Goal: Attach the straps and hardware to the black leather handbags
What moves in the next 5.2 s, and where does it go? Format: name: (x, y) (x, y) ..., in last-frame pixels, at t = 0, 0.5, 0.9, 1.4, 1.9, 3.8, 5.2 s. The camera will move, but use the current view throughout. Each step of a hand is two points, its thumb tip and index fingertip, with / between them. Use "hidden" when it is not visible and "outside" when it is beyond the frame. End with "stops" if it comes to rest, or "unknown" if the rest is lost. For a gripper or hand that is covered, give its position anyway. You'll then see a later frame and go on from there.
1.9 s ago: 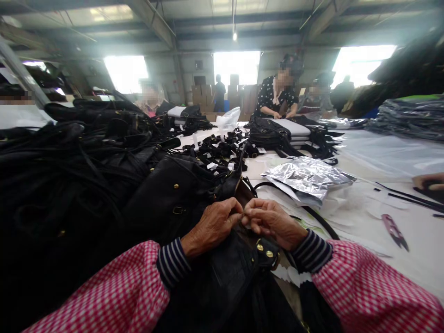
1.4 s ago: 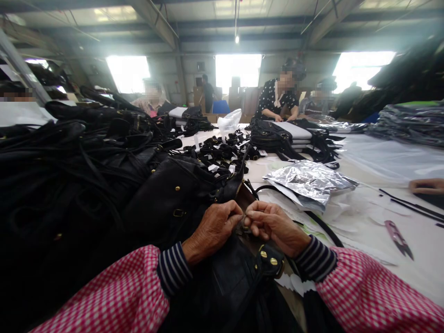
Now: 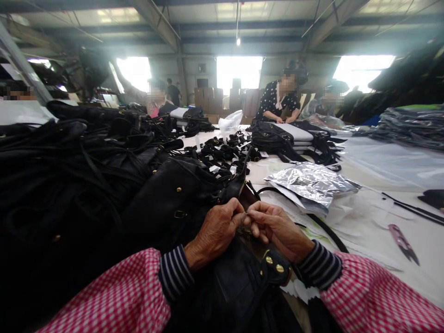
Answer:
black leather handbag with gold buckles: (239, 285) (241, 287) (241, 269) (241, 234) (246, 234) (254, 230) (246, 217)
left hand: (243, 213)/(243, 219) (243, 215)/(243, 219) (244, 216)/(244, 222) (242, 215)/(240, 222) (244, 217)/(242, 224) (257, 223)/(262, 202) (249, 179)/(248, 177)
right hand: (248, 210)/(250, 216) (246, 211)/(249, 217) (248, 212)/(251, 217) (246, 210)/(250, 215) (253, 214)/(254, 213) (238, 260)/(240, 261) (263, 191)/(254, 182)

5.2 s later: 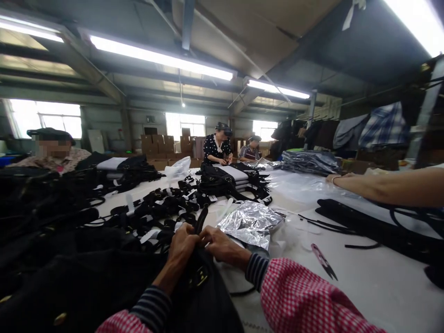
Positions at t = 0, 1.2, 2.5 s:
black leather handbag with gold buckles: (194, 301) outside outside
left hand: (196, 238)/(195, 234) (194, 217)/(193, 229) (191, 229)/(188, 239)
right hand: (210, 251)/(200, 242) (198, 237)/(201, 245) (242, 320)/(244, 329)

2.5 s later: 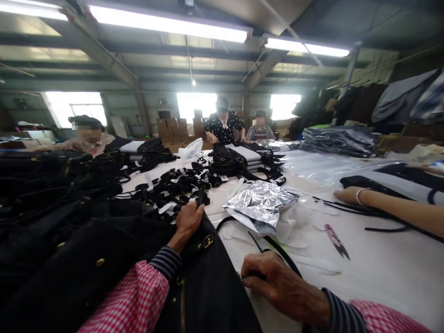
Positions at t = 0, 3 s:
black leather handbag with gold buckles: (194, 291) outside
left hand: (202, 205)/(199, 213) outside
right hand: (245, 281)/(247, 288) outside

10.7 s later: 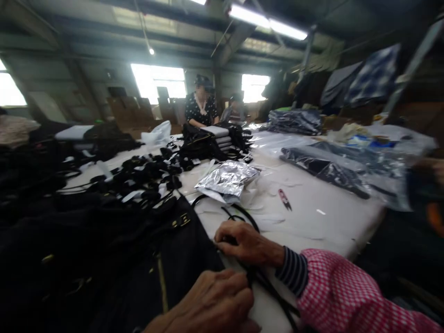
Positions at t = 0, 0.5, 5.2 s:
black leather handbag with gold buckles: (149, 273) (134, 288) (285, 289)
left hand: outside/(241, 326) outside/(238, 326) outside
right hand: (219, 248)/(217, 249) (219, 245)/(219, 246) (203, 157)/(204, 180)

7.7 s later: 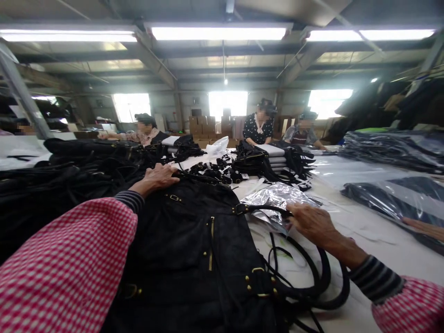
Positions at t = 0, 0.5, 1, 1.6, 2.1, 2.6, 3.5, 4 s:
black leather handbag with gold buckles: (194, 259) (183, 275) (191, 262) (201, 237) (204, 234) (202, 236) (198, 241) (179, 264)
left hand: (179, 178)/(179, 175) (194, 172)/(193, 171) (213, 167)/(208, 172) (232, 180)/(230, 179) (230, 182)/(228, 175) (226, 172)/(227, 175) unknown
right hand: (294, 216)/(291, 215) (253, 204)/(243, 190) (241, 215)/(243, 210) (243, 218)/(242, 214) (225, 172)/(230, 175) (229, 175)/(230, 173) (260, 231)/(258, 225) unknown

